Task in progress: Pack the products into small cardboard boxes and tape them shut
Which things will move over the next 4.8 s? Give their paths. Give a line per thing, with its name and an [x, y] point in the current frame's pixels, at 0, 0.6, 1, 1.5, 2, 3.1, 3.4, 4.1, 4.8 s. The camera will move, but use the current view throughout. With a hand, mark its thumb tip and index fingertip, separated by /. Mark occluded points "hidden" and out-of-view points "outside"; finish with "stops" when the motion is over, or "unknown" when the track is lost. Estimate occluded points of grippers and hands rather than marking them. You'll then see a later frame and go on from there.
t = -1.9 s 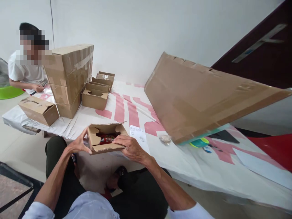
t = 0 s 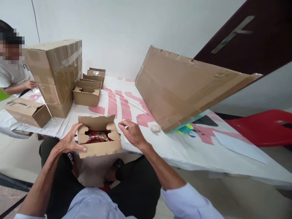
small cardboard box with torn flaps: [99, 137] [98, 135] [99, 133] [96, 138] [101, 139] [102, 134] [102, 132] stops
red snack packet: [98, 137] [98, 137] [98, 137] [98, 137] [99, 137] [106, 113] [108, 89] [105, 103] [110, 84]
left hand: [87, 149]/[85, 124] [87, 146]/[83, 120] [90, 138]/[90, 125] [88, 144]/[86, 126] [81, 145]/[73, 129] [85, 120]/[83, 104] [90, 95]/[84, 94] [93, 105]/[90, 106] [91, 85]/[90, 91]
right hand: [117, 127]/[115, 128] [124, 127]/[123, 128] [117, 126]/[113, 126] [114, 135]/[119, 136] [107, 143]/[105, 137] [112, 115]/[109, 118] [121, 93]/[111, 93] [105, 101]/[106, 103] [118, 84]/[114, 85]

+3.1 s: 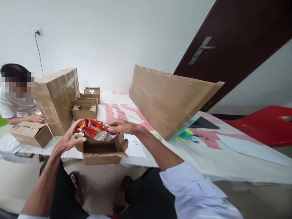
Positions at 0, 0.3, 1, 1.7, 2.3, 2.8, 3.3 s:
red snack packet: [98, 130] [97, 111] [99, 120] [100, 105] [101, 100] [96, 106] [87, 121]
left hand: [83, 137]/[81, 122] [86, 114]/[82, 113] [91, 122]/[89, 123] [86, 106]/[87, 110] [81, 102]/[83, 106] [85, 109]/[85, 110] [80, 120]/[78, 123]
right hand: [107, 130]/[106, 133] [112, 111]/[105, 110] [101, 117]/[103, 118] [109, 103]/[107, 103] [116, 100]/[110, 101] [105, 107]/[104, 106] [109, 121]/[107, 122]

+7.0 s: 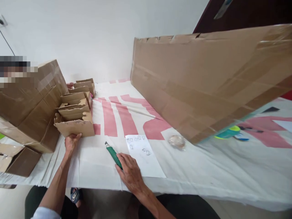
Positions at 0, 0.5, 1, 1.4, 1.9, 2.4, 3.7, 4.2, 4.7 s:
small cardboard box with torn flaps: [75, 123] [81, 106] [76, 114] stops
small taped cardboard box: [18, 160] [18, 160] [18, 160] [18, 160] [18, 160] [18, 160] [13, 171] [45, 177] [68, 171]
left hand: [81, 134]/[78, 140] [86, 116]/[82, 120] unknown
right hand: [119, 164]/[115, 155] [117, 161]/[114, 151] [115, 159]/[115, 151] [119, 165]/[118, 154] [133, 166]/[133, 156] [120, 161]/[121, 158] [122, 159]/[121, 154] [121, 155]/[121, 149] [138, 162]/[138, 157]

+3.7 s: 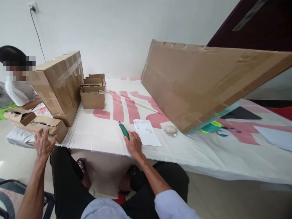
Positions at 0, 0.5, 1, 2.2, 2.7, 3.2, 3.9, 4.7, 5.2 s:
small taped cardboard box: [47, 128] [74, 133] [90, 131] [102, 136] [113, 140] [115, 144] [110, 138] [102, 141] [102, 142]
left hand: [55, 135]/[49, 129] [86, 141]/[80, 134] [104, 141]/[101, 133] [90, 141]/[84, 129] [90, 154]/[88, 139] [102, 165]/[96, 139] [101, 160]/[93, 132] [109, 157]/[99, 128] [108, 156]/[99, 128]
right hand: [126, 136]/[126, 133] [125, 133]/[126, 129] [138, 139]/[139, 136] [123, 133]/[120, 131] [131, 136]/[129, 133] [136, 136]/[135, 135] [134, 132]/[133, 133] [103, 136]/[103, 138] [102, 137]/[100, 137]

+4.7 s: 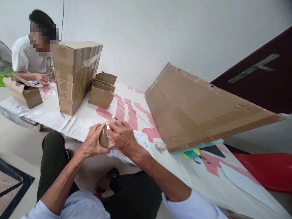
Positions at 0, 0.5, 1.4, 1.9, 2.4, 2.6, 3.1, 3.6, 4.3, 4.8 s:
green utility knife: [128, 131] [128, 131] [128, 131] [128, 131] [128, 131] [128, 131] [128, 131] [135, 125] [112, 123] [155, 122]
left hand: [108, 152]/[107, 123] [108, 151]/[107, 123] [107, 153]/[106, 124] [106, 153]/[106, 125] [91, 146]/[87, 126] [91, 144]/[88, 131] [91, 139]/[89, 128] [94, 137]/[92, 126] [93, 137]/[93, 121] [93, 136]/[92, 117]
right hand: [109, 132]/[108, 134] [108, 132]/[105, 132] [106, 133]/[105, 134] [105, 134]/[104, 134] [117, 135]/[116, 137] [116, 137]/[115, 136] [128, 130]/[127, 131] [133, 128]/[130, 128] [108, 122]/[107, 125] [148, 126]/[146, 126]

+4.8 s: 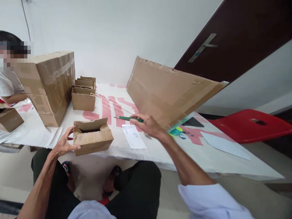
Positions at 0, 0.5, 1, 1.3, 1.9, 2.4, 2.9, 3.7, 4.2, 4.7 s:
green utility knife: [129, 119] [124, 142] stops
small taped cardboard box: [93, 137] [96, 135] [98, 136] [98, 137] [97, 138] [96, 139] [95, 142] [98, 148] [107, 154] [107, 154]
green canister: hidden hidden hidden hidden [93, 138] [93, 138] [90, 140] [94, 128] [97, 113] [96, 105]
left hand: [80, 146]/[77, 127] [80, 144]/[77, 121] [85, 142]/[82, 122] [86, 139]/[84, 125] [83, 147]/[83, 122] [84, 147]/[82, 122] [83, 153]/[79, 125] [85, 152]/[81, 125] [99, 133]/[89, 105] [99, 122]/[85, 97]
right hand: [129, 122]/[127, 122] [113, 128]/[110, 129] [105, 128]/[105, 131] [106, 129]/[104, 133] [108, 160]/[106, 158] [98, 141]/[97, 138] [96, 144]/[94, 139] [99, 134]/[94, 120] [106, 111]/[97, 106] [104, 111]/[99, 94]

